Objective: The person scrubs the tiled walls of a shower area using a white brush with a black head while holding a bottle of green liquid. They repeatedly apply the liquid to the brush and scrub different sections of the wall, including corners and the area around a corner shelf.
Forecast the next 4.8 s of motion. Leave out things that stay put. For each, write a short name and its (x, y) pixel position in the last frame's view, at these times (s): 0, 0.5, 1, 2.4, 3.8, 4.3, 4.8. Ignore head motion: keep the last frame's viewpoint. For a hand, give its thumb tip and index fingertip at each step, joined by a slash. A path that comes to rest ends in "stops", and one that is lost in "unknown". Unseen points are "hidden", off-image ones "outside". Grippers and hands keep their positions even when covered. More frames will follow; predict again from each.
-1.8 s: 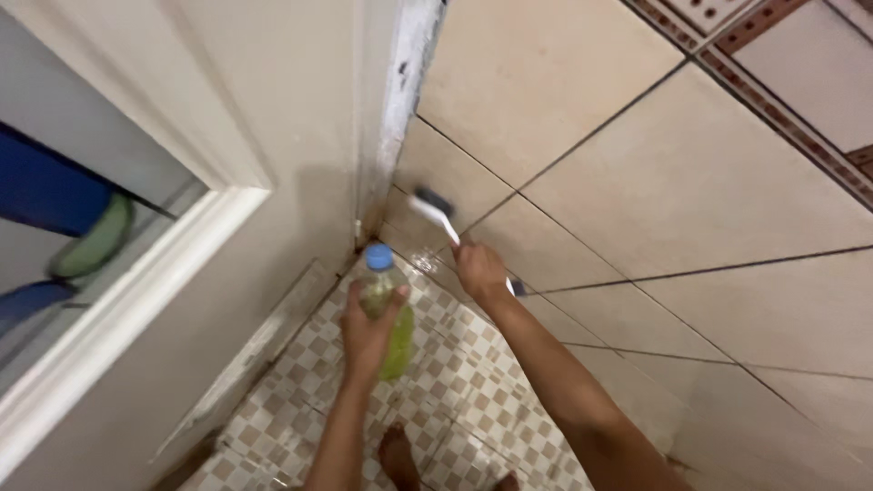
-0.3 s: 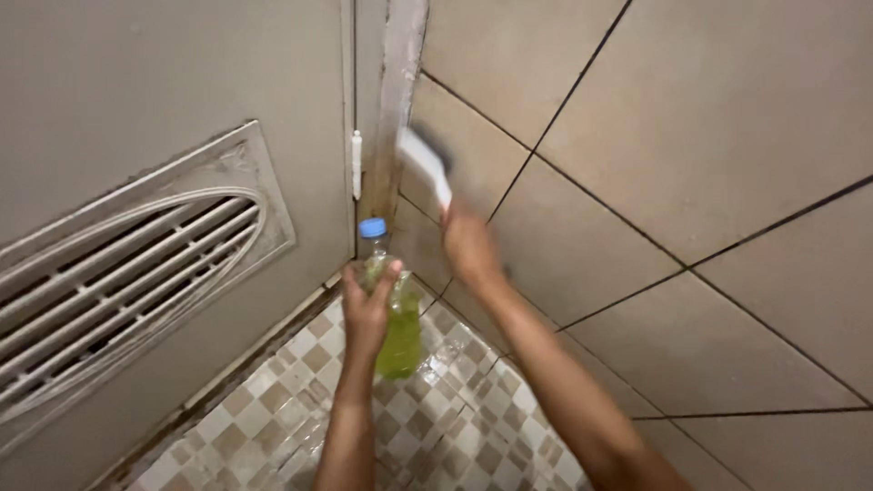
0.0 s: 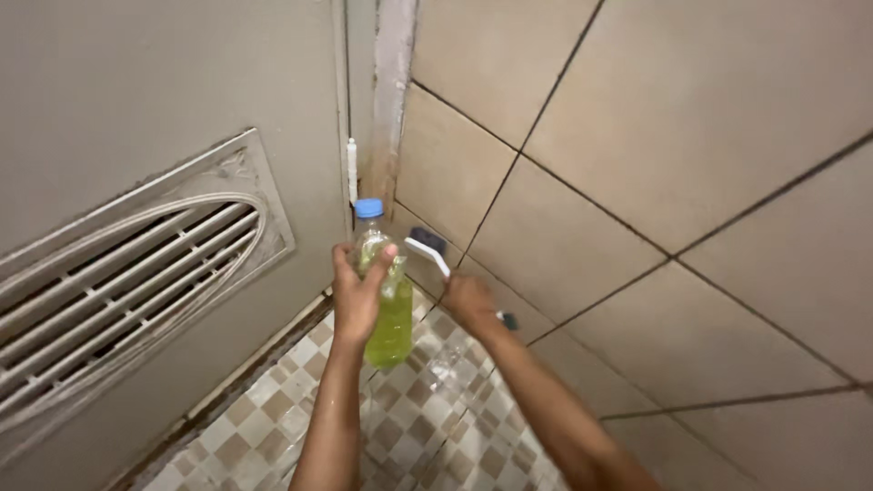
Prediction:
white scrub brush with black bristles: (456, 282) (479, 281) (493, 277) (530, 316) (476, 297) (440, 274) (431, 285)
left hand: (388, 249)/(358, 244) (397, 255)/(368, 251) (400, 261)/(369, 254) (415, 262)/(386, 251) (395, 259)/(373, 250) (390, 254)/(373, 250) (387, 253)/(371, 249)
right hand: (436, 274)/(444, 274) (463, 276)/(473, 278) (480, 269)/(494, 276) (518, 321)/(534, 336) (472, 310)/(485, 321) (432, 279)/(443, 289) (419, 274)/(431, 280)

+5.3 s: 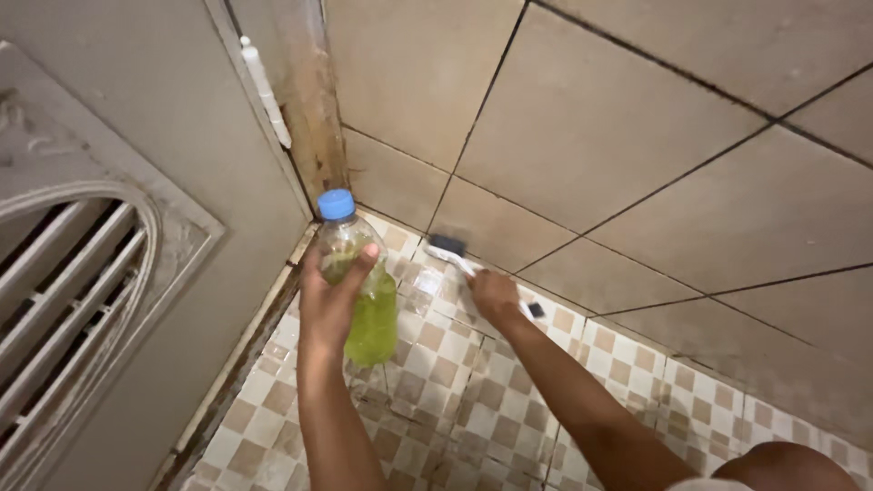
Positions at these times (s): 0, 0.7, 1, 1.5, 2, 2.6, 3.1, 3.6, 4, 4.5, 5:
plastic bottle of green liquid with blue cap: (357, 280) (380, 282) (381, 278) (380, 280) (418, 257) (436, 323) (548, 349) (454, 333) (355, 249) (332, 225) (358, 219)
white scrub brush with black bristles: (479, 277) (452, 267) (515, 315) (530, 326) (642, 215) (675, 371) outside (516, 393) (458, 257) (448, 243) (414, 250)
left hand: (375, 249)/(351, 232) (399, 250)/(369, 245) (405, 249)/(378, 245) (410, 255)/(384, 241) (455, 222)/(419, 217) (544, 276)/(481, 228) (680, 371)/(618, 343) (572, 339)/(545, 287) (416, 236)/(408, 219) (387, 206)/(387, 193) (412, 205)/(407, 192)
right hand: (461, 272)/(470, 276) (446, 270)/(454, 286) (490, 308)/(508, 316) (505, 318)/(518, 325) (629, 208)/(645, 234) (667, 373)/(680, 404) outside (544, 383)/(511, 388) (463, 257)/(433, 244) (473, 237)/(446, 227) (422, 241)/(396, 236)

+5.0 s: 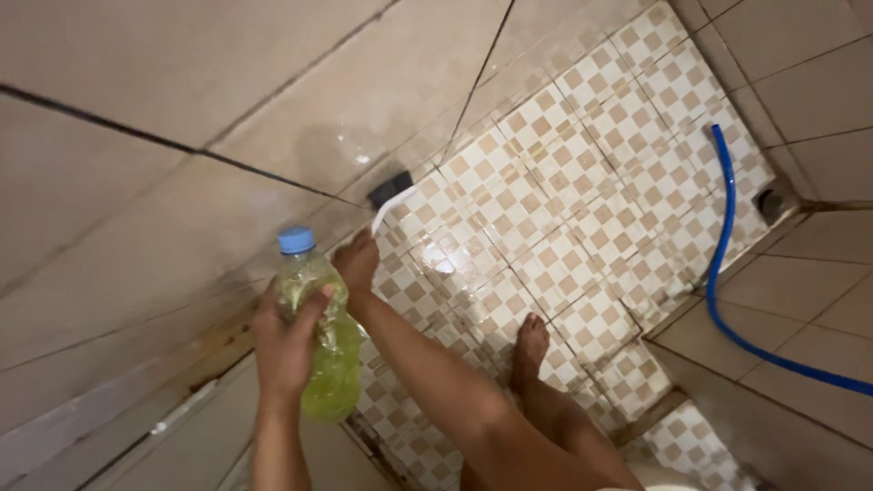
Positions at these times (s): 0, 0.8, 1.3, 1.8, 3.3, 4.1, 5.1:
plastic bottle of green liquid with blue cap: (318, 326) (338, 336) (361, 342) (436, 310) (616, 282) (663, 249) (577, 227)
white scrub brush with black bristles: (368, 240) (401, 212) (471, 141) (497, 162) (636, 207) (638, 150) (539, 168)
left hand: (327, 289)/(317, 275) (343, 307)/(328, 282) (368, 306)/(360, 288) (444, 275)/(427, 248) (661, 215)/(635, 200) (718, 177)/(667, 165) (598, 171)/(582, 156)
right hand: (365, 231)/(351, 248) (409, 197)/(389, 215) (478, 155)/(445, 181) (518, 128)/(481, 166) (656, 175)/(616, 219) (658, 138)/(608, 165) (548, 129)/(527, 161)

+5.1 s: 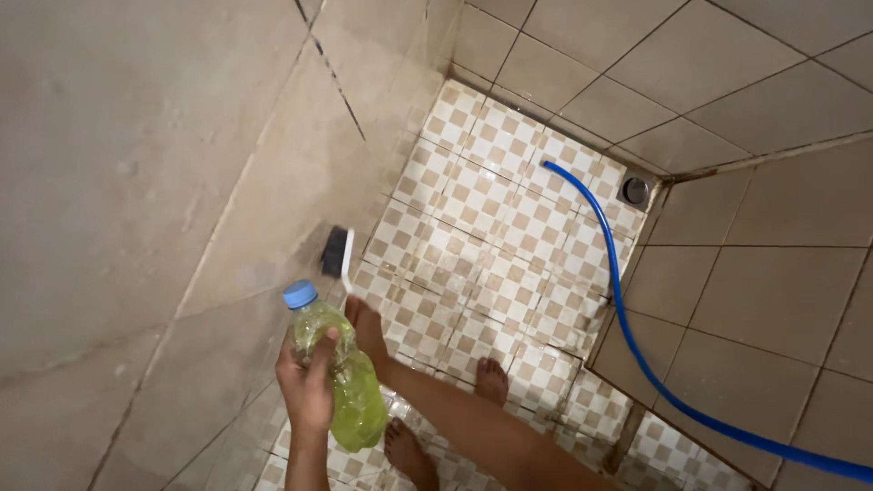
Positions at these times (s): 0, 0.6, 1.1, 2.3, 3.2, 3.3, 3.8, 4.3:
plastic bottle of green liquid with blue cap: (336, 368) (343, 368) (355, 357) (332, 375) (260, 411) (242, 409) (239, 416) (248, 421)
white scrub brush with black bristles: (353, 303) (374, 231) (374, 193) (364, 93) (301, 137) (278, 189) (286, 302) (309, 308)
left hand: (331, 331)/(327, 320) (339, 337)/(334, 327) (354, 323)/(347, 308) (321, 322)/(302, 296) (227, 371)/(213, 346) (212, 373)/(206, 348) (214, 379)/(204, 357) (222, 379)/(216, 359)
right hand: (345, 277)/(345, 301) (374, 238)/(359, 268) (379, 194)/(366, 222) (364, 88)/(353, 125) (297, 148)/(293, 175) (278, 193)/(279, 212) (281, 279)/(282, 304) (294, 291)/(294, 312)

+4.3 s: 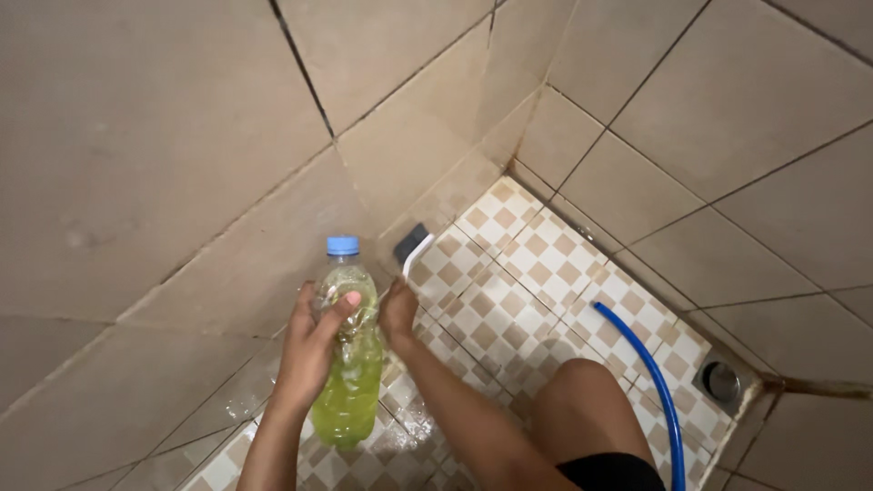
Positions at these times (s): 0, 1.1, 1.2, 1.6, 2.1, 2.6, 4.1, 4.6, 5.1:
plastic bottle of green liquid with blue cap: (346, 345) (402, 361) (401, 359) (388, 354) (390, 344) (363, 372) (378, 392) (373, 397) (406, 369)
white scrub brush with black bristles: (401, 286) (431, 263) (425, 288) (405, 282) (425, 250) (448, 208) (438, 266) (405, 333) (473, 309)
left hand: (349, 296)/(339, 283) (411, 310)/(401, 299) (412, 311)/(402, 301) (392, 303)/(382, 299) (390, 299)/(385, 296) (367, 330)/(357, 335) (375, 354)/(365, 353) (378, 364)/(367, 364) (424, 316)/(392, 300)
right hand: (396, 266)/(387, 285) (433, 255)/(417, 279) (422, 258)/(413, 285) (400, 267)/(391, 296) (422, 235)/(409, 269) (453, 197)/(440, 219) (433, 266)/(420, 274) (415, 298)/(399, 324) (472, 300)/(467, 320)

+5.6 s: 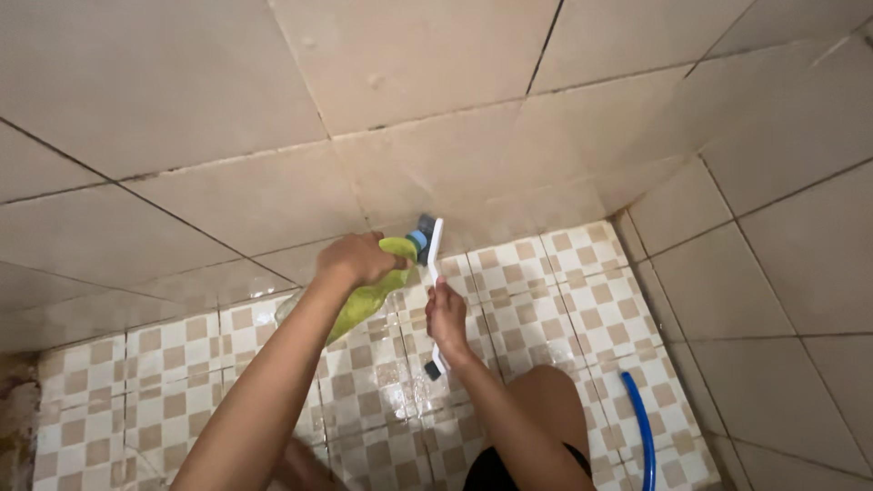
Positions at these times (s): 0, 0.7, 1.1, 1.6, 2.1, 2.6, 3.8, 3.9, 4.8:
plastic bottle of green liquid with blue cap: (352, 289) (303, 316) (300, 305) (298, 304) (294, 301) (283, 308) (197, 321) (194, 328) (188, 310)
white scrub brush with black bristles: (436, 293) (444, 241) (423, 262) (419, 269) (420, 252) (431, 249) (345, 237) (359, 261) (377, 275)
left hand: (406, 265)/(382, 244) (315, 289)/(304, 282) (308, 281)/(297, 270) (308, 280)/(297, 273) (305, 280)/(294, 275) (292, 283)/(281, 283) (195, 288)/(165, 290) (199, 293)/(167, 292) (195, 275)/(170, 282)
right hand: (440, 278)/(430, 301) (420, 247)/(437, 235) (399, 267)/(421, 262) (411, 273)/(417, 271) (396, 263)/(418, 261) (406, 260)/(412, 258) (324, 239)/(358, 247) (329, 263)/(364, 265) (350, 280)/(368, 279)

